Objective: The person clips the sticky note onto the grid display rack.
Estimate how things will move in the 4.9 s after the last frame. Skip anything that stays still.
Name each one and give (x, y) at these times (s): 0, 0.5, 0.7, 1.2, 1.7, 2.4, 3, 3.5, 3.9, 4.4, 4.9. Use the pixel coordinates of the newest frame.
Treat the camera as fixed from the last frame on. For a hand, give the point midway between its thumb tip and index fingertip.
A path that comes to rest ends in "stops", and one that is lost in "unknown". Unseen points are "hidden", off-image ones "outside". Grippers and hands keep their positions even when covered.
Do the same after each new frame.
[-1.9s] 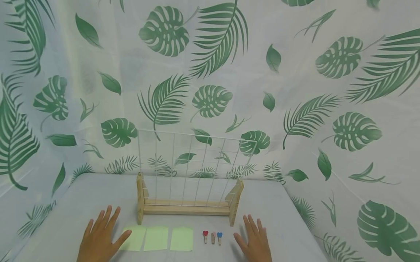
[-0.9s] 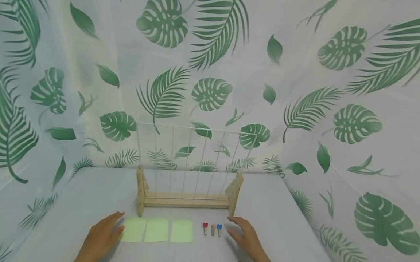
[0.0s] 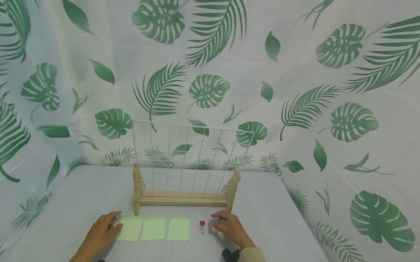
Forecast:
light green sticky note: (130, 229) (130, 229) (130, 229) (129, 228) (128, 227) (128, 228) (125, 225) (126, 219) (128, 212) (128, 207) (131, 204)
red heart clothespin: (202, 226) (202, 226) (202, 226) (202, 225) (203, 223) (205, 219) (204, 211) (204, 205) (202, 201) (199, 197) (199, 194)
left hand: (129, 218) (130, 218) (130, 218) (132, 217) (130, 219) (127, 219) (126, 215) (128, 206) (129, 200) (130, 195) (133, 190)
right hand: (218, 220) (213, 221) (211, 221) (209, 223) (209, 223) (211, 217) (210, 210) (210, 204) (208, 200) (205, 195) (205, 193)

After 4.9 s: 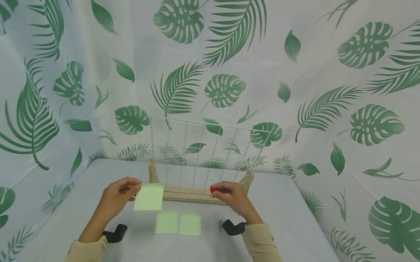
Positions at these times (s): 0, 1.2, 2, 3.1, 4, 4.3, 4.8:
light green sticky note: (149, 197) (160, 184) (161, 178) (162, 171) (164, 164) (163, 163) (167, 157)
red heart clothespin: (213, 191) (212, 186) (207, 180) (204, 173) (202, 163) (200, 160) (197, 156)
left hand: (150, 184) (158, 171) (159, 165) (160, 158) (162, 152) (161, 150) (165, 144)
right hand: (218, 191) (217, 185) (213, 179) (211, 172) (208, 162) (207, 158) (204, 153)

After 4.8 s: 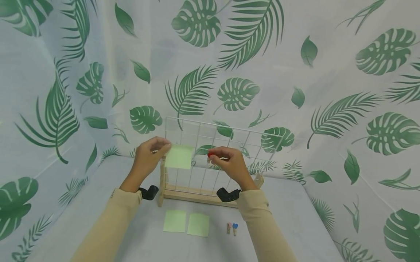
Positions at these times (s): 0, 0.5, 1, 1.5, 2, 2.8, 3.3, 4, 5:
light green sticky note: (179, 157) (182, 154) (186, 152) (186, 150) (186, 147) (187, 145) stops
red heart clothespin: (209, 157) (209, 152) (206, 147) (203, 144) (198, 140) (192, 133) stops
left hand: (178, 144) (181, 141) (184, 139) (185, 137) (186, 135) (186, 133) (186, 132) (183, 143) (188, 161)
right hand: (216, 155) (216, 149) (213, 147) (210, 143) (207, 138) (200, 130) (203, 128) (209, 142) (220, 162)

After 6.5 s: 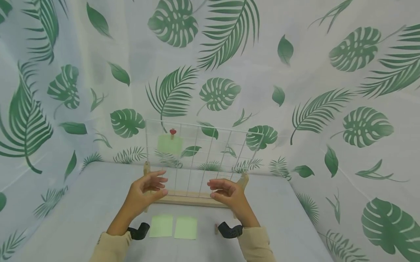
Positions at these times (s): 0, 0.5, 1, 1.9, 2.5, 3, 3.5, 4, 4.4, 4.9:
left hand: (174, 181) (174, 186) (175, 194) (174, 201) (173, 205) (171, 207) (169, 209) (164, 211) (161, 215) (161, 217)
right hand: (217, 188) (221, 193) (222, 197) (226, 204) (226, 209) (225, 214) (226, 217) (224, 220) (222, 221) (222, 223)

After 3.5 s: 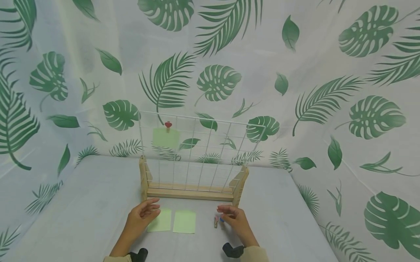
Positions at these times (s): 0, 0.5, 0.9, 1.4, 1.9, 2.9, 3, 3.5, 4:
light green sticky note: (160, 221) (160, 221) (160, 221) (160, 220) (161, 220) (162, 213) (163, 211) (166, 205) (172, 202)
pink heart clothespin: (216, 221) (216, 221) (216, 221) (215, 222) (217, 217) (220, 208) (221, 206) (222, 201) (222, 198)
left hand: (167, 204) (162, 206) (160, 210) (160, 212) (158, 213) (161, 201) (162, 200) (165, 194) (172, 189)
right hand: (226, 211) (224, 214) (222, 215) (222, 217) (225, 212) (227, 203) (228, 202) (228, 197) (228, 195)

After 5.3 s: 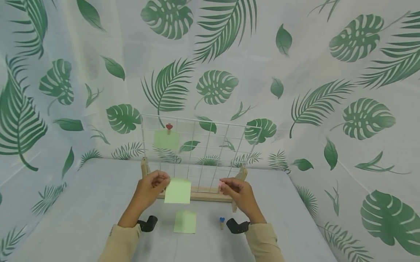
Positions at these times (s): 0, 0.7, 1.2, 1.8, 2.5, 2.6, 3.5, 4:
light green sticky note: (178, 191) (181, 187) (183, 183) (185, 176) (188, 173) (189, 172) (193, 164) (194, 160)
pink heart clothespin: (220, 188) (222, 182) (221, 177) (221, 172) (220, 168) (219, 167) (219, 162) (218, 160)
left hand: (176, 179) (180, 175) (181, 171) (183, 165) (186, 161) (187, 160) (191, 152) (192, 149)
right hand: (228, 184) (228, 179) (228, 175) (228, 169) (226, 165) (226, 164) (226, 160) (225, 158)

